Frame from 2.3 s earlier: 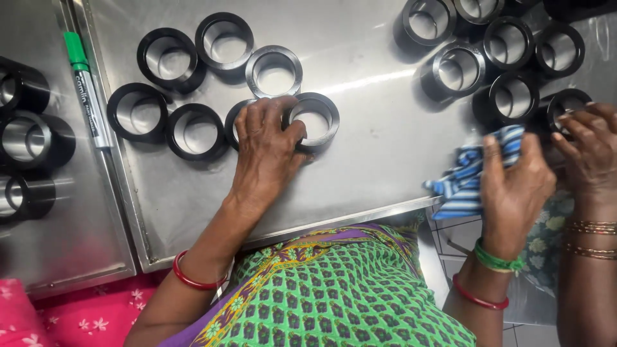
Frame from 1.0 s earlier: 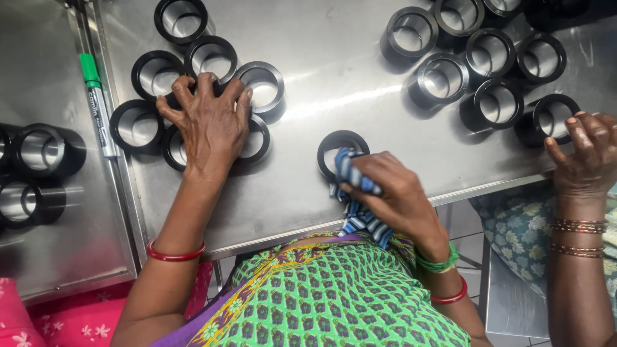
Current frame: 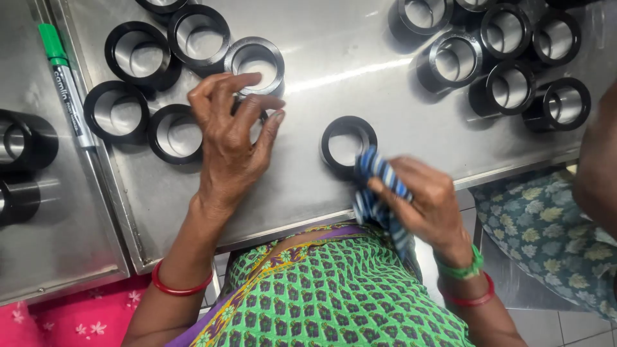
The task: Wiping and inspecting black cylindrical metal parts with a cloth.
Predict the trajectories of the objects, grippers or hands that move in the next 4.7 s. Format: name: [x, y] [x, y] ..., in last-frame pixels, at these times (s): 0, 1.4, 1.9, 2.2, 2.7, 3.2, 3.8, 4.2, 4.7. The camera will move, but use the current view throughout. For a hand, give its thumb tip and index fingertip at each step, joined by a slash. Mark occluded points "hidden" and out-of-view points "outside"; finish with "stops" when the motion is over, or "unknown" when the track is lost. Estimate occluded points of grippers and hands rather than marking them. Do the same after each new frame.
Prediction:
blue striped cloth: [380, 198] [355, 131] [392, 174] [373, 173] [393, 153] [414, 147] stops
black metal cylinder: [349, 144] hidden [372, 183] [360, 180] [366, 111] outside outside stops
black metal cylinder: [423, 13] [423, 13] [423, 13] [423, 13] [423, 13] [423, 13] [423, 13] [426, 6] [336, 60]
black metal cylinder: outside outside outside outside outside outside outside outside [393, 37]
black metal cylinder: [505, 32] [505, 32] [505, 32] [505, 32] [505, 32] [505, 32] [505, 32] [516, 29] [441, 75]
left hand: [281, 117]/[276, 108] [346, 146]/[353, 148] [336, 121]/[366, 141] [343, 125]/[355, 137] [354, 67]/[371, 79] [295, 29]/[279, 9] [461, 57]/[474, 1] [515, 72]/[494, 38] [427, 107]/[417, 76]
right hand: [369, 189]/[370, 182] [333, 164]/[350, 135] [404, 111]/[375, 136] [384, 127]/[374, 149] [417, 115]/[413, 115] [454, 110]/[442, 121] [439, 110]/[427, 124] [442, 115]/[429, 122] [460, 114]/[441, 131]

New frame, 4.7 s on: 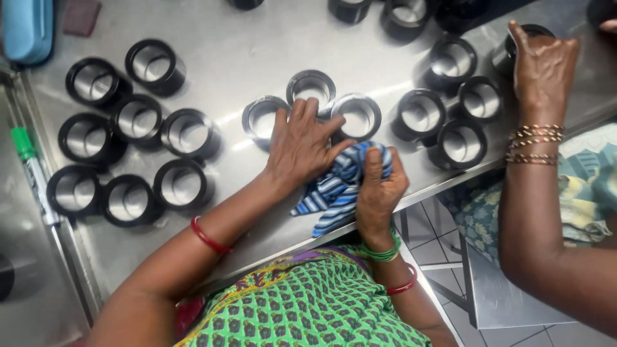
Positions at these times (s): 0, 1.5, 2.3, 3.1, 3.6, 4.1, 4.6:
blue striped cloth: [339, 185] [281, 121] [323, 171] [356, 188] [310, 207] [446, 175] [329, 178]
black metal cylinder: [265, 120] [223, 174] [223, 174] [223, 174] [223, 174] [251, 170] [273, 187]
black metal cylinder: [310, 93] hidden [286, 132] stops
black metal cylinder: [356, 118] hidden [335, 152] stops
left hand: [352, 146]/[339, 120] [207, 157]/[203, 146] [233, 159]/[230, 149] [281, 205]/[284, 190] [299, 197]/[305, 161] [270, 203]/[259, 188] [220, 160]/[241, 176]
right hand: [371, 150]/[364, 166] [248, 166]/[256, 121] [317, 198]/[309, 171] [427, 150]/[418, 148] [349, 226]/[340, 194] [468, 135]/[473, 120] [480, 129]/[481, 132]

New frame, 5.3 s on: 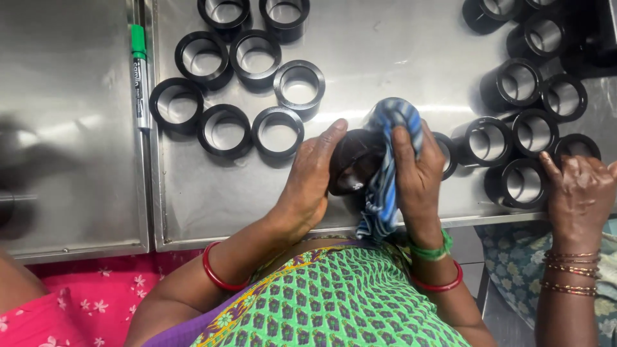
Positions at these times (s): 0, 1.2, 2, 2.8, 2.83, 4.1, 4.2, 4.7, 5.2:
blue striped cloth: [389, 164] [373, 216] [440, 206] [405, 215] [405, 213] [375, 201] [377, 210] [404, 201] [431, 178]
black metal cylinder: [355, 162] [359, 176] [212, 166] [216, 175] stops
black metal cylinder: [381, 170] [381, 170] [381, 170] [381, 170] [381, 170] [364, 201] [369, 197] [387, 177] [327, 191]
left hand: [339, 127]/[358, 152] [348, 142]/[362, 140] [252, 180]/[252, 162] [249, 180]/[240, 178] [257, 181]/[248, 178] [323, 143]/[358, 154] [335, 141]/[365, 151] [346, 135]/[376, 142] [298, 136]/[354, 153]
right hand: [397, 128]/[388, 124] [349, 184]/[367, 183] [438, 173]/[439, 177] [387, 207]/[394, 207] [388, 205]/[394, 205] [401, 136]/[374, 157] [401, 128]/[383, 150] [456, 145]/[418, 142] [477, 135]/[460, 142]

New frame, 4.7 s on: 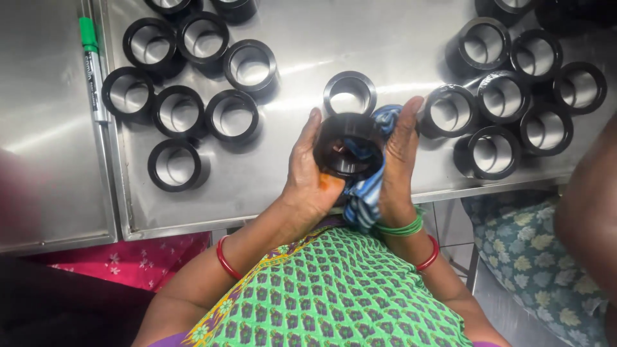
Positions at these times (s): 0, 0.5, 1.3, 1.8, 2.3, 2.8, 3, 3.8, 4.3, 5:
blue striped cloth: [373, 173] [406, 153] [451, 171] [349, 145] [356, 172] [375, 176] [379, 167] [408, 156] [396, 180] [362, 121]
black metal cylinder: [349, 95] [349, 95] [353, 104] [349, 131] [342, 174] [356, 159] [355, 142] [328, 135] [313, 118] [299, 114]
black metal cylinder: [403, 129] [403, 129] [403, 129] [403, 129] [403, 129] [402, 131] [402, 132] [400, 136] [357, 147] [353, 166]
black metal cylinder: [349, 147] [299, 160] [273, 155] stops
left hand: [313, 112]/[344, 117] [261, 112]/[321, 128] [359, 146]/[365, 118] [323, 137]/[340, 131] [301, 121]/[337, 126] [323, 103]/[357, 119] [311, 110]/[352, 110] [361, 141]/[354, 116] [321, 113]/[327, 90] [352, 137]/[364, 149]
right hand: [419, 111]/[385, 113] [447, 105]/[432, 114] [530, 142]/[497, 152] [307, 171]/[322, 140] [388, 113]/[368, 130] [430, 110]/[389, 128] [423, 133]/[394, 129] [384, 149]/[400, 141] [391, 145]/[391, 139] [367, 128]/[371, 127]

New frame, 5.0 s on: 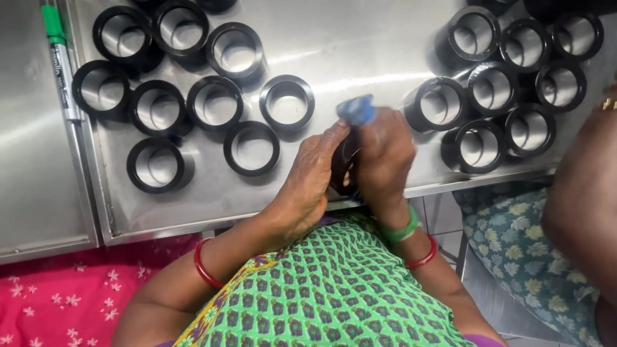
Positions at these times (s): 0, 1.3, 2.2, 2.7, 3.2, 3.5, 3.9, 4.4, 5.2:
blue striped cloth: [357, 114] [358, 180] [335, 168] [297, 173] [299, 175] [267, 193] stops
black metal cylinder: [156, 165] [156, 165] [156, 165] [156, 165] [156, 165] [173, 168] [192, 153] [157, 169] [154, 156]
black metal cylinder: [347, 162] [369, 153] [304, 146] [292, 163] [281, 181] [281, 181] [281, 181] [281, 181] [318, 138]
black metal cylinder: [157, 107] [157, 107] [157, 107] [157, 107] [157, 107] [157, 107] [157, 107] [157, 107] [174, 106]
left hand: [346, 131]/[359, 144] [349, 93]/[376, 109] [256, 71]/[357, 104] [375, 194]/[370, 170] [272, 118]/[263, 103] [221, 147]/[196, 142] [234, 159]/[217, 158] [182, 143]/[192, 144] [208, 132]/[186, 124]
right hand: [362, 122]/[366, 120] [443, 125]/[414, 121] [413, 121]/[416, 118] [391, 101]/[399, 98] [398, 109]/[403, 109] [364, 97]/[374, 89] [333, 66]/[337, 64] [331, 86]/[337, 75] [339, 163]/[322, 136]

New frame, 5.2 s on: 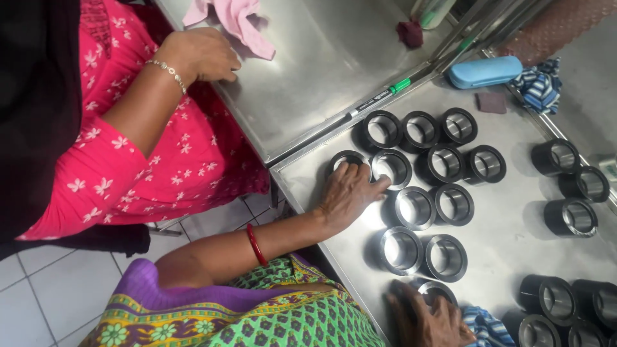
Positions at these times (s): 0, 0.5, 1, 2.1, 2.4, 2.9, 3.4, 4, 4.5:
black metal cylinder: [347, 169] [340, 174] [344, 190] outside stops
black metal cylinder: [445, 257] [445, 257] [445, 257] [445, 257] [445, 257] [445, 257] [445, 257] [428, 259] [419, 275]
black metal cylinder: [434, 297] [431, 305] [433, 304] [402, 287] [346, 153] [327, 36] [357, 29] stops
black metal cylinder: [399, 251] [399, 259] [403, 264] [383, 259] [324, 121] [277, 20] [308, 20] stops
black metal cylinder: [390, 170] [388, 177] [396, 177] outside stops
black metal cylinder: [382, 130] [382, 130] [382, 130] [382, 130] [382, 130] [382, 130] [382, 130] [365, 125] [338, 181]
black metal cylinder: [419, 130] [419, 130] [419, 130] [419, 130] [419, 130] [419, 130] [419, 130] [415, 133] [388, 173]
black metal cylinder: [414, 208] [414, 208] [414, 208] [414, 208] [414, 208] [414, 208] [414, 208] [398, 220] [403, 245]
left hand: [379, 198]/[380, 182] [384, 201]/[376, 184] [386, 176]/[382, 181] outside outside outside [383, 123]/[385, 88] [395, 152]/[395, 137] [381, 169]/[372, 178]
right hand: [392, 308]/[404, 281] [397, 292]/[414, 269] [383, 292]/[399, 285] [401, 303]/[407, 299] [340, 182]/[348, 167] [296, 52]/[294, 28] [464, 167]/[474, 166] [380, 243]/[401, 239] [401, 272]/[408, 262]

